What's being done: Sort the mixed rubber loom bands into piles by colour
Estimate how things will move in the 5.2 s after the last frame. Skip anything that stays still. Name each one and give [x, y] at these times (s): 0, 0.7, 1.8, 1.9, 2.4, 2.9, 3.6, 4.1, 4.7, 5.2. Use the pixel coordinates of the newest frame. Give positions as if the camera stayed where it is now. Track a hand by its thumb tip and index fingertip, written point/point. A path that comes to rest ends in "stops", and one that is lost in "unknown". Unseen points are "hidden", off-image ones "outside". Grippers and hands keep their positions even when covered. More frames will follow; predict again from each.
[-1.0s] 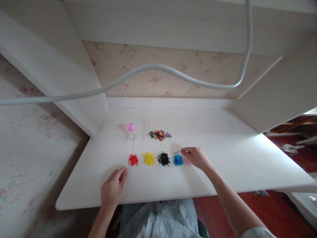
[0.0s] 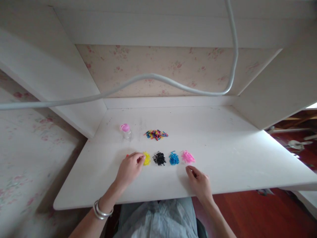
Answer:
yellow loom band: hidden hidden hidden hidden hidden hidden [160, 137] [164, 141] [145, 157] hidden
left hand: [144, 157]/[145, 158] [159, 140]/[159, 139] [176, 153]/[174, 157] [176, 153]/[174, 157] [163, 146]/[164, 149] [119, 169]/[119, 167] [119, 171]/[120, 168] stops
right hand: [188, 168]/[185, 169] [186, 169]/[183, 169] [186, 169]/[183, 169] [186, 169]/[183, 169] [186, 170]/[182, 169] [177, 155]/[175, 157] [159, 138]/[162, 141] [166, 141]/[166, 144] [146, 158]/[147, 161] [162, 161]/[161, 162]

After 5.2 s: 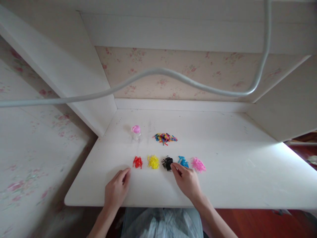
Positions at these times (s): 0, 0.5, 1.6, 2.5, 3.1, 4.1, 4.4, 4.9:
red loom band: hidden [156, 136] [156, 137] [145, 156] [147, 159] hidden hidden hidden
left hand: [129, 174]/[130, 170] [156, 148]/[156, 148] [155, 141]/[154, 142] [146, 154]/[145, 157] [147, 155]/[145, 158] [147, 161]/[145, 165] [145, 160]/[143, 166] [123, 167]/[123, 167]
right hand: [173, 167]/[171, 167] [188, 173]/[184, 173] [188, 173]/[184, 173] [187, 174]/[184, 173] [188, 174]/[184, 173] [188, 174]/[184, 173] [188, 174]/[184, 174] [175, 157]/[173, 158]

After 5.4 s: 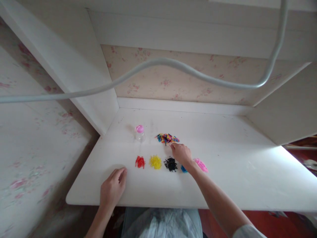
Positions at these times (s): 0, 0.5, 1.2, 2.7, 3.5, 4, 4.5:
yellow loom band: [170, 144] [151, 160] [152, 161] hidden hidden hidden hidden
red loom band: hidden hidden hidden [159, 138] [141, 158] hidden hidden
left hand: [125, 172]/[125, 170] [125, 172]/[126, 171] [125, 173]/[126, 171] [159, 140]/[158, 140] [139, 162]/[139, 161] [130, 166]/[128, 164] [122, 167]/[120, 163]
right hand: [173, 146]/[173, 149] [154, 161]/[155, 166] [156, 164]/[155, 169] [196, 182]/[199, 194] [195, 183]/[198, 194] [203, 173]/[204, 186] [179, 150]/[176, 148]

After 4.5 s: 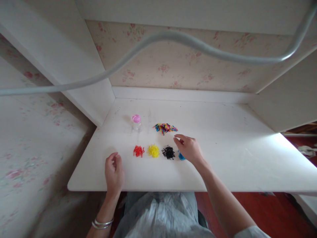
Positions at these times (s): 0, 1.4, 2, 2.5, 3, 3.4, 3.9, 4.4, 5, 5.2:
red loom band: hidden [163, 132] [141, 149] hidden hidden hidden hidden hidden hidden hidden
red loom band: hidden hidden hidden hidden [155, 127] [155, 127] [153, 132] [139, 147] [143, 150] hidden
black loom band: hidden hidden hidden hidden hidden [156, 125] [155, 131] [142, 145] stops
left hand: [119, 157]/[117, 153] [118, 158]/[117, 155] [118, 158]/[118, 156] [120, 158]/[120, 156] [149, 145]/[150, 144] [154, 129]/[153, 128] [150, 135]/[149, 136] [137, 150]/[138, 148] [143, 145]/[141, 148] [142, 146]/[141, 147]
right hand: [176, 139]/[174, 137] [164, 133]/[162, 133] [146, 153]/[144, 155] [169, 158]/[165, 157] [191, 168]/[187, 166] stops

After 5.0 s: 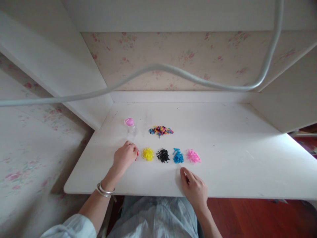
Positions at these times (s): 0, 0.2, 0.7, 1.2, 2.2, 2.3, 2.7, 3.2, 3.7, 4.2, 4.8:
black loom band: [135, 146] [135, 146] [135, 144] [164, 149] hidden hidden hidden hidden hidden hidden hidden
yellow loom band: hidden hidden hidden hidden hidden hidden hidden [153, 128] [155, 131] [145, 149] hidden
left hand: [136, 148]/[136, 151] [136, 149]/[136, 150] [134, 146]/[135, 144] [162, 147]/[161, 149] [124, 160]/[125, 159] [119, 163]/[120, 162] [116, 167]/[117, 164] [118, 166]/[119, 165] [119, 167]/[120, 165] [119, 167]/[121, 165] [122, 167]/[123, 165]
right hand: [183, 173]/[181, 170] [184, 173]/[182, 170] [184, 173]/[182, 170] [184, 173]/[182, 171] [182, 169]/[179, 169] [177, 164]/[175, 165] [157, 132]/[157, 132] [155, 130]/[155, 131] [157, 131]/[157, 132] [146, 147]/[149, 151] [182, 168]/[192, 182]

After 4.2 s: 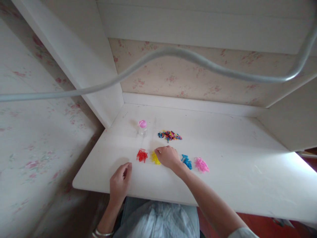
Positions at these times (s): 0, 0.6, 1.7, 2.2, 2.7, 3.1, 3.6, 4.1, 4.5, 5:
yellow loom band: hidden hidden hidden hidden hidden [161, 131] [162, 130] [161, 142] [157, 153] hidden
left hand: [130, 167]/[131, 165] [133, 168]/[133, 165] [134, 167]/[134, 165] [150, 157]/[151, 156] [162, 132]/[162, 131] [161, 132]/[161, 133] [161, 130]/[161, 131] [160, 142]/[159, 144] [156, 153]/[154, 157] [143, 156]/[143, 155]
right hand: [157, 150]/[159, 154] [194, 175]/[202, 190] [192, 178]/[195, 188] [192, 177]/[194, 187] [194, 177]/[195, 186] [194, 177]/[196, 187] [195, 178]/[196, 188] stops

